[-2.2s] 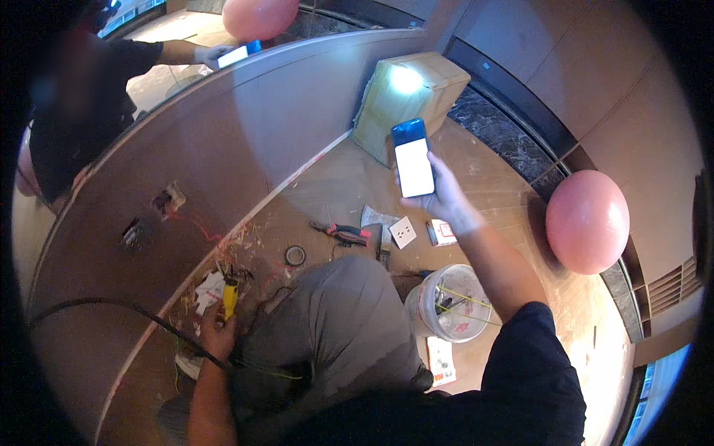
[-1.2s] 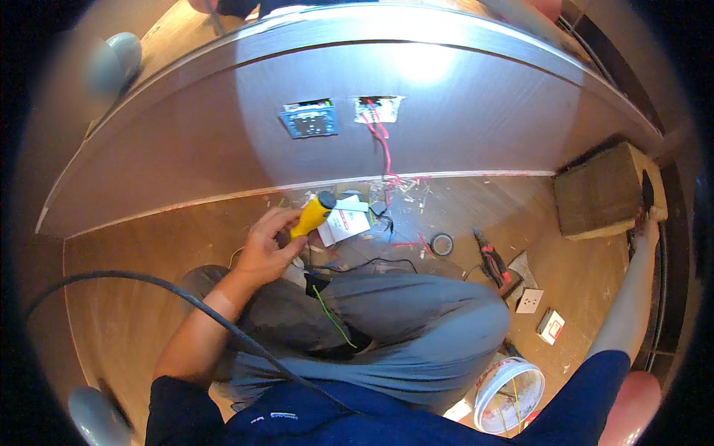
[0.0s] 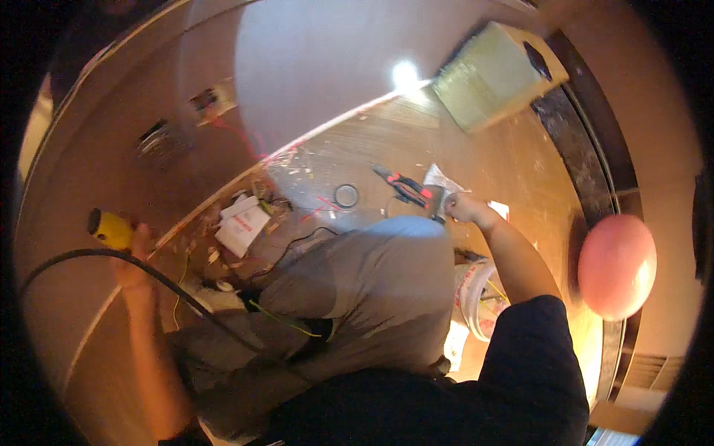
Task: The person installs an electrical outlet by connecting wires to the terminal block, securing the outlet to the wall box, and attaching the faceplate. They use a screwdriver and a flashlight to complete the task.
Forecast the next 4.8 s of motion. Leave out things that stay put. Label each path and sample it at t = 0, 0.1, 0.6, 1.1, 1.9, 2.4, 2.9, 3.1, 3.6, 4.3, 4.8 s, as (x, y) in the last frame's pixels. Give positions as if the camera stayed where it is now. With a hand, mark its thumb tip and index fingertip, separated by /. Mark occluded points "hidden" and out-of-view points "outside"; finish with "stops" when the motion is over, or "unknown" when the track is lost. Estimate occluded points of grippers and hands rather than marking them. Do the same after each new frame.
yellow-handled chisel: (114, 232) (100, 221) (110, 198) (155, 200) (269, 236) stops
blue-handled chisel: (466, 255) (466, 255) (474, 253) (457, 249) (360, 226) (163, 282) (143, 258) (154, 250) (159, 237) (151, 234) (159, 232)
hatchet with black grip: (440, 198) (443, 203) (445, 202) (445, 202) (449, 193) (451, 189) (480, 196) (521, 183) (457, 310) (392, 298) (331, 264)
left hand: (139, 230)/(131, 218) (120, 214)/(110, 201) (136, 195)/(122, 172) (169, 199)/(151, 185) (377, 244)/(370, 217) (176, 217)/(197, 197) (162, 176)/(169, 161) (172, 177)/(182, 154) (166, 156)/(176, 166) (164, 145)/(167, 152) (169, 144)/(172, 153)
right hand: (445, 212)/(449, 211) (441, 225)/(446, 221) (438, 245)/(450, 240) (451, 252)/(451, 245) (428, 180)/(416, 171) (435, 219)/(439, 225) (471, 193)/(469, 198) (520, 199)/(517, 203) (385, 335)/(387, 324) (318, 329)/(300, 314) (297, 297)/(304, 295)

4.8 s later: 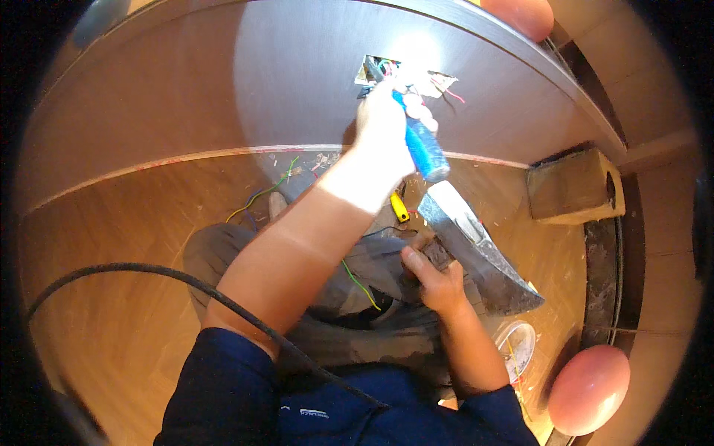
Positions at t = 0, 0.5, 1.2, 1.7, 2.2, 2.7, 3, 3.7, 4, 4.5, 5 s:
blue-handled chisel: (411, 125) (310, 125) (395, 137) (320, 140) (390, 149) (390, 141) (409, 138) (425, 131) (428, 125) (382, 146) (404, 137)
hatchet with black grip: (444, 249) (453, 261) (454, 260) (449, 257) (455, 259) (441, 267) (465, 283) (448, 248) (458, 249) (459, 265) (441, 256)
left hand: (400, 79)/(403, 87) (334, 88)/(335, 99) (384, 86)/(398, 99) (337, 92)/(343, 113) (395, 90)/(401, 106) (398, 83)/(390, 102) (412, 85)/(406, 99) (417, 76)/(410, 91) (416, 74)/(415, 86) (391, 92)/(385, 106) (402, 83)/(399, 101)
right hand: (415, 257)/(414, 260) (419, 273)/(424, 281) (421, 271)/(423, 279) (417, 268)/(419, 274) (421, 269)/(424, 277) (403, 277)/(409, 284) (413, 281)/(417, 284) (412, 254)/(415, 261) (429, 257)/(432, 266) (414, 269)/(416, 273) (403, 254)/(408, 264)

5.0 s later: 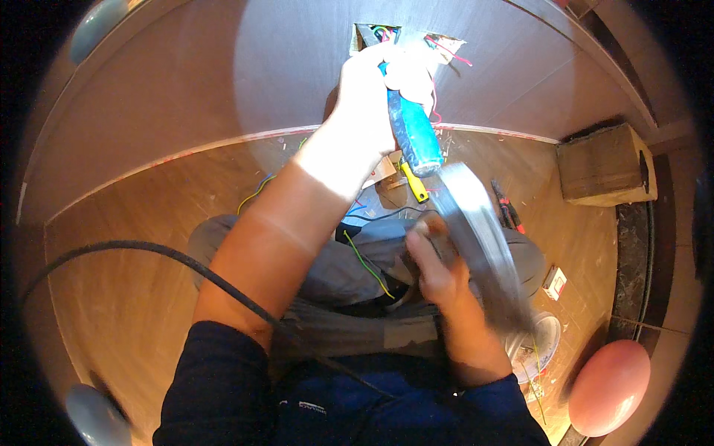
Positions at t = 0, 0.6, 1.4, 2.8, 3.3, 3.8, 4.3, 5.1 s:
blue-handled chisel: (403, 109) (357, 118) (395, 113) (385, 135) (400, 139) (383, 117) (366, 115) (311, 88)
hatchet with black grip: (455, 243) (463, 244) (446, 254) (451, 250) (480, 233) (479, 226) (416, 243) (410, 241)
left hand: (395, 48)/(391, 69) (369, 67)/(363, 84) (396, 57)/(390, 72) (376, 60)/(364, 76) (370, 63)/(367, 78) (347, 60)/(373, 65) (347, 62)/(371, 68) (335, 59)/(354, 77)
right hand: (410, 241)/(418, 251) (412, 247)/(415, 252) (398, 256)/(406, 264) (403, 251)/(404, 261) (436, 237)/(431, 254) (430, 235)/(429, 250) (378, 255)/(376, 242) (373, 249)/(376, 259)

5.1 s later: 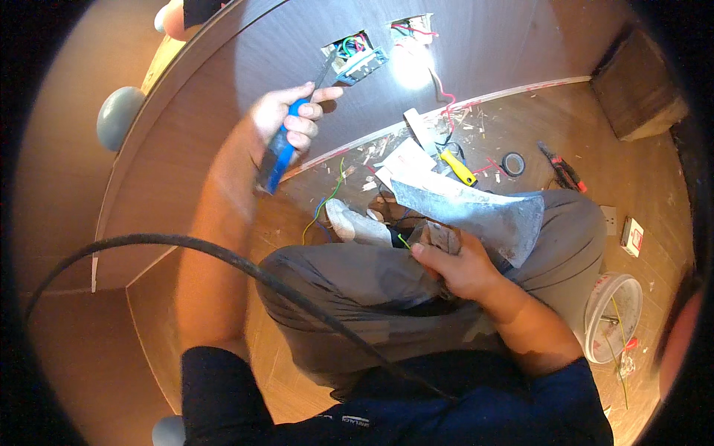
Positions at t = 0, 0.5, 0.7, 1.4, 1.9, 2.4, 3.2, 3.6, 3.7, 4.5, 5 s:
blue-handled chisel: (292, 127) (322, 133) (324, 154) (308, 212) (319, 207) stops
hatchet with black grip: (444, 232) (453, 231) (464, 223) (575, 149) (582, 162) (576, 171) stops
blue-framed electrical outlet: (363, 67) (363, 67) (363, 67) (363, 67) (363, 67) (363, 67) (370, 67) (369, 67) (367, 65) (352, 56) (353, 53)
left hand: (320, 86)/(343, 95) (326, 96)/(347, 105) (335, 113)/(352, 124) (312, 204)/(311, 208) (325, 138)/(324, 130) (351, 99)/(347, 90) (353, 108)/(356, 92) (347, 107)/(346, 97) (352, 99)/(344, 92) (350, 72)/(285, 48) (353, 68)/(285, 48)
right hand: (413, 248)/(421, 256) (420, 248)/(429, 256) (431, 239)/(439, 248) (573, 162)/(582, 163) (576, 163)/(584, 160) (420, 119)/(426, 118) (395, 54)/(402, 56) (383, 67)/(398, 60) (377, 74)/(392, 60) (372, 62)/(382, 83) (373, 56)/(382, 74)

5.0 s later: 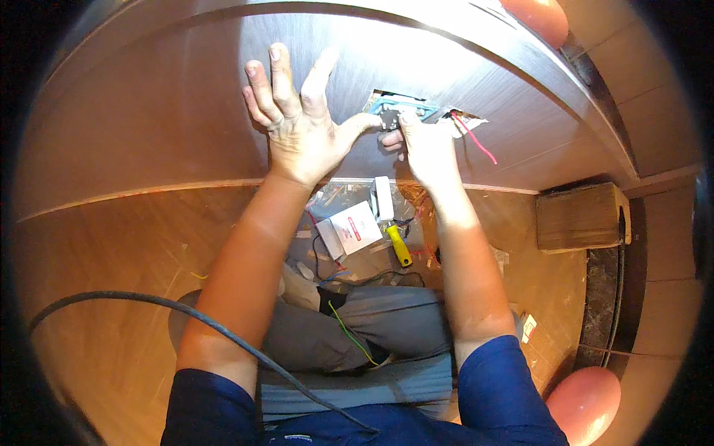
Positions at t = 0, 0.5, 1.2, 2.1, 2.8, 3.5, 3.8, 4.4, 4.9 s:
blue-framed electrical outlet: (399, 114) (390, 108) (387, 102) stops
white plastic bucket: (516, 398) (516, 398) (516, 398) (516, 398) (516, 398) (516, 398) (516, 398) (520, 389) (493, 390)
left hand: (375, 119)/(332, 54) (370, 114)/(321, 49) (374, 109)/(317, 42) (345, 267)/(343, 256) (304, 238)/(295, 236) (317, 257)/(314, 252) (325, 254)/(321, 248) (309, 236)/(306, 231) (298, 226)/(297, 221)
right hand: (397, 116)/(387, 134) (392, 107)/(384, 126) (377, 103)/(377, 123) (449, 296)/(448, 292) (493, 385)/(486, 383) (475, 395)/(474, 392) (507, 364)/(508, 364) (473, 404)/(471, 402) (449, 408)/(456, 394)

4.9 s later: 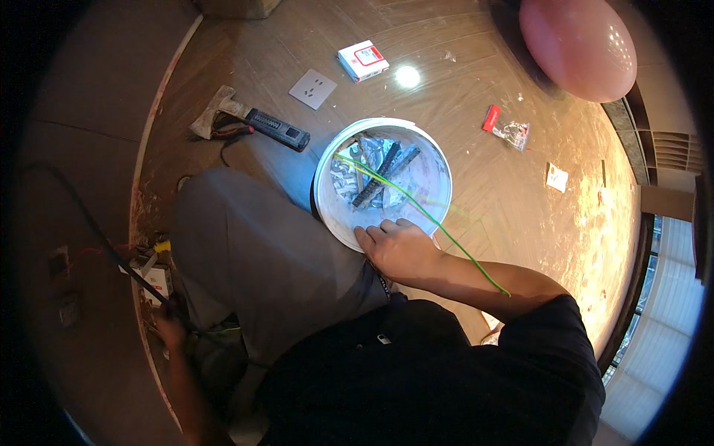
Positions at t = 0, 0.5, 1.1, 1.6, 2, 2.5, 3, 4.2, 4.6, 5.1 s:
white plastic bucket: (383, 185) (394, 173) (387, 183) (387, 183) (387, 183) (387, 183) (387, 183) (387, 183) (394, 185) (392, 188)
right hand: (378, 251)/(364, 232) (376, 238)/(373, 223) (360, 185)/(358, 178) (360, 179)/(361, 172) (354, 184)/(356, 178) (360, 191)/(358, 180) (384, 177)/(376, 173) (401, 194)/(401, 192) (400, 202)/(393, 193) (394, 248)/(372, 226)

